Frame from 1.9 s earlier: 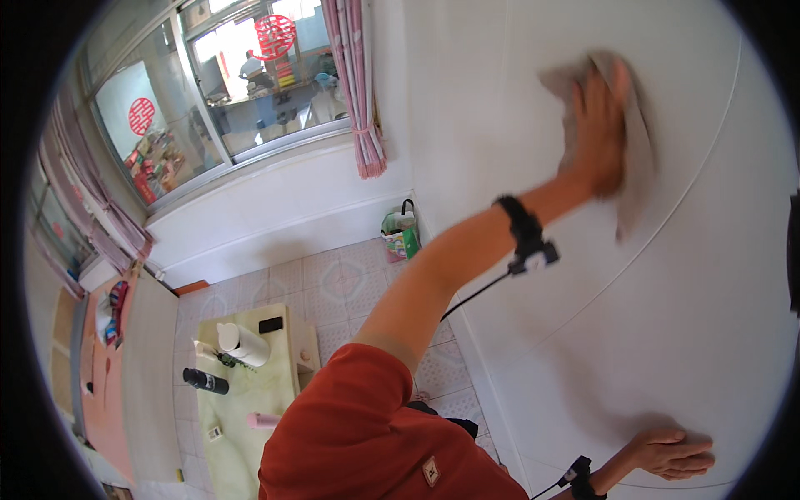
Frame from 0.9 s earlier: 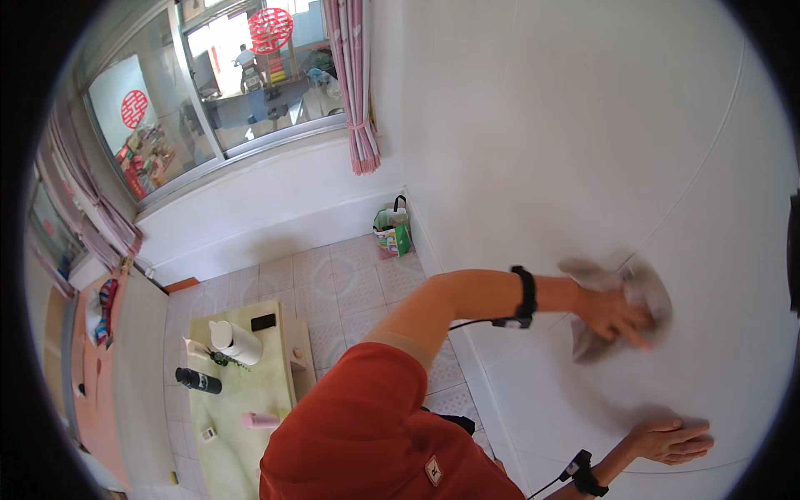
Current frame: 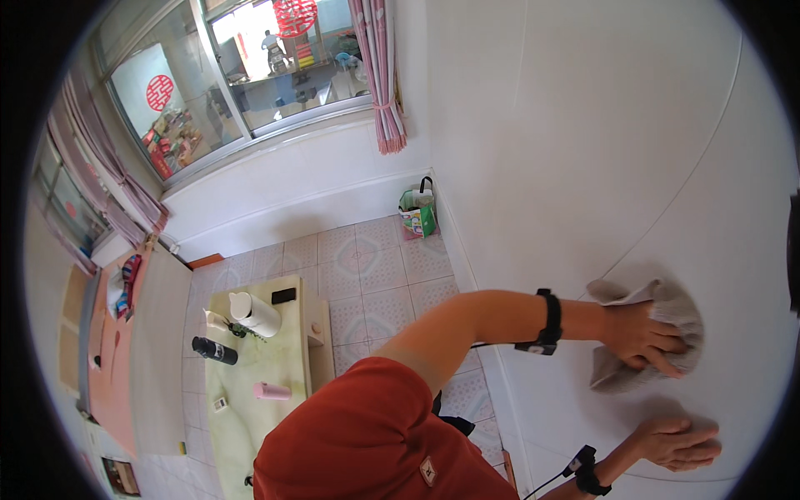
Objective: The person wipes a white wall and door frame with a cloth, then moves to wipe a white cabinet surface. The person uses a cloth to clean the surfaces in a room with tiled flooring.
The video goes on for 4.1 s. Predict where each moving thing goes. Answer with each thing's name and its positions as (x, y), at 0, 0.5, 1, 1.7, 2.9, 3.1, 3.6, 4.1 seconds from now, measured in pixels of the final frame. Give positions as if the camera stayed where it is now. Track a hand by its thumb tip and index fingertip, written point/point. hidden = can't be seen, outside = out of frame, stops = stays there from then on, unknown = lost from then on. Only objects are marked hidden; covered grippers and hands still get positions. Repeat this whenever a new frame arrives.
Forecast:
gray cleaning cloth: (650, 332) (594, 328) (637, 432) (696, 441) hidden hidden (657, 473) (631, 495)
left hand: (644, 372)/(672, 377) (619, 335)/(618, 311) (642, 445)/(661, 444) (711, 444)/(735, 445) unknown
right hand: (694, 422)/(718, 425) (692, 432)/(717, 432) outside unknown

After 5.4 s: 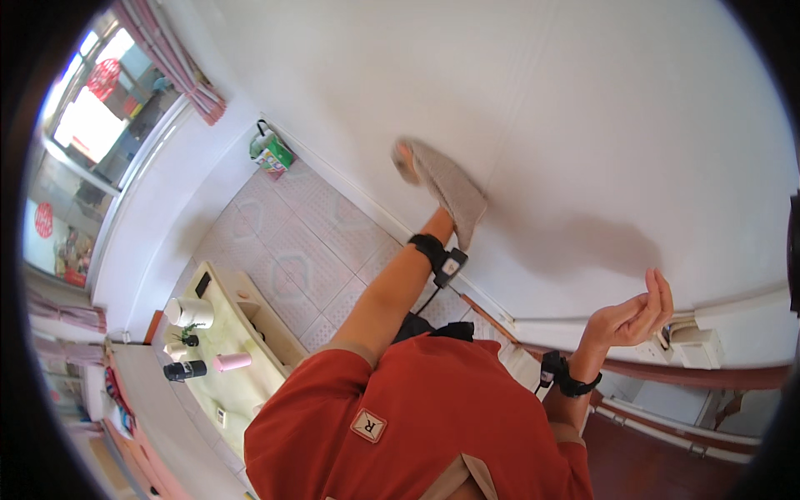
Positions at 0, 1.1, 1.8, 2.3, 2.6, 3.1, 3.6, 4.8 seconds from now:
gray cleaning cloth: (444, 185) (514, 18) (555, 166) (466, 83) outside hidden (718, 70) hidden
left hand: (457, 165)/(430, 149) (578, 19)/outside (569, 199)/(605, 193) (485, 80)/(493, 43) outside unknown
right hand: (648, 299)/(654, 269) (649, 274)/(672, 253) (652, 268)/(672, 248) (649, 266)/(669, 245) (645, 268)/(665, 250) (641, 265)/(661, 246) (639, 267)/(657, 248) (632, 262)/(650, 245)

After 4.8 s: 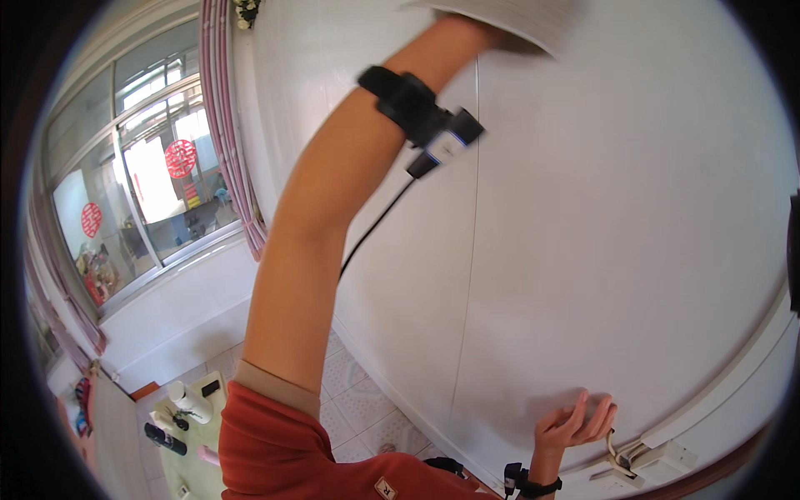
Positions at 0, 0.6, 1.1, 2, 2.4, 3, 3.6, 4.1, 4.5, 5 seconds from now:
gray cleaning cloth: (519, 19) (605, 319) (603, 317) (492, 145) (494, 178) (478, 228) (472, 291) (478, 364) (479, 337) (481, 271)
left hand: outside (601, 344)/(654, 368) (606, 338)/(645, 331) (481, 77)/(444, 33) (510, 129)/(482, 75) (514, 227)/(500, 171) (498, 298)/(491, 256) (483, 375)/(494, 369) (480, 349)/(492, 343) (502, 271)/(490, 233)
right hand: (571, 410)/(583, 392) (572, 409)/(586, 395) (570, 410)/(579, 396) (581, 413)/(593, 393) (583, 410)/(593, 391) (576, 413)/(589, 398) (569, 413)/(576, 394) (514, 406)/(509, 387) (478, 396)/(471, 377) (506, 422)/(498, 402)

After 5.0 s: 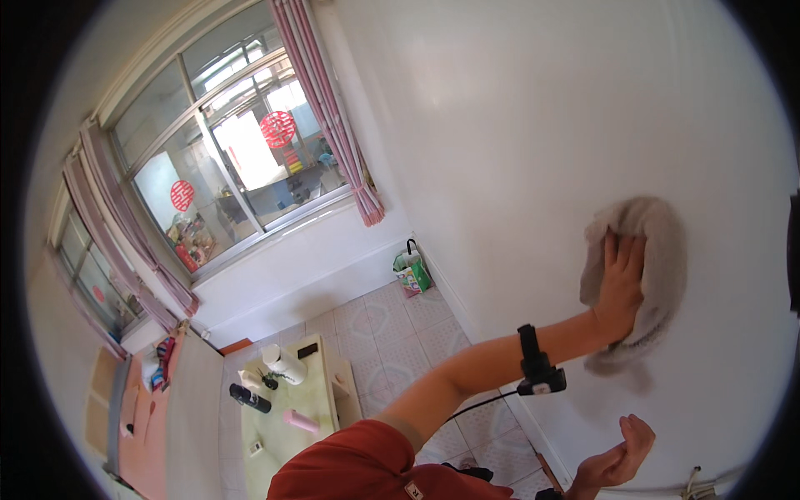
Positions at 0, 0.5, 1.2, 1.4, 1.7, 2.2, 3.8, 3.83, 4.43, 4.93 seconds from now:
gray cleaning cloth: (640, 278) hidden (663, 428) (682, 424) (766, 378) hidden hidden hidden hidden hidden

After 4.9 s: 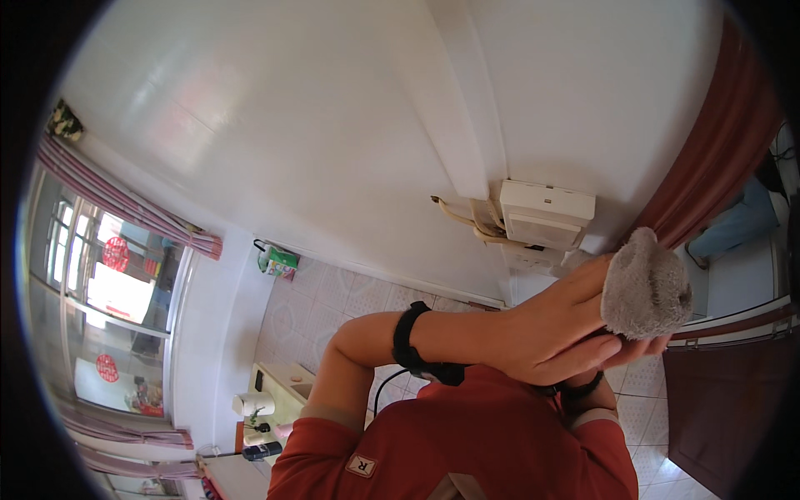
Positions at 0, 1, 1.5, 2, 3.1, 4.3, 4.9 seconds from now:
gray cleaning cloth: (642, 290) (677, 287) (657, 275) (593, 294) (644, 254) (671, 127) hidden
left hand: (611, 344)/(649, 311) (498, 158)/(389, 97) (491, 140)/(417, 90) (502, 232)/(443, 184) (629, 243)/(601, 217) (696, 165)/(738, 85) unknown
right hand: (651, 297)/(678, 259) (628, 246)/(678, 204) unknown

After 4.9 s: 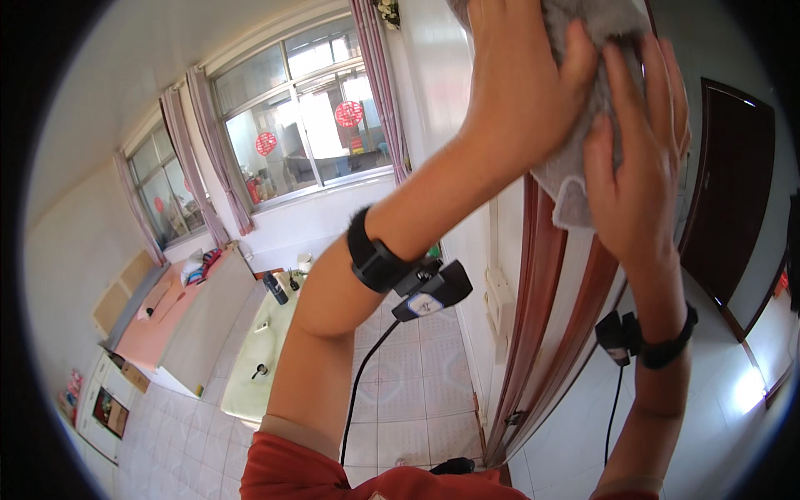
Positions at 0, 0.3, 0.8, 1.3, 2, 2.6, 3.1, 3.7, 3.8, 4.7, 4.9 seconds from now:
gray cleaning cloth: (581, 100) (569, 3) (588, 37) (516, 167) (536, 395) (574, 348) (538, 401) (440, 463) (408, 461) (242, 439) (220, 436)
right hand: (618, 118)/(608, 45) outside outside unknown

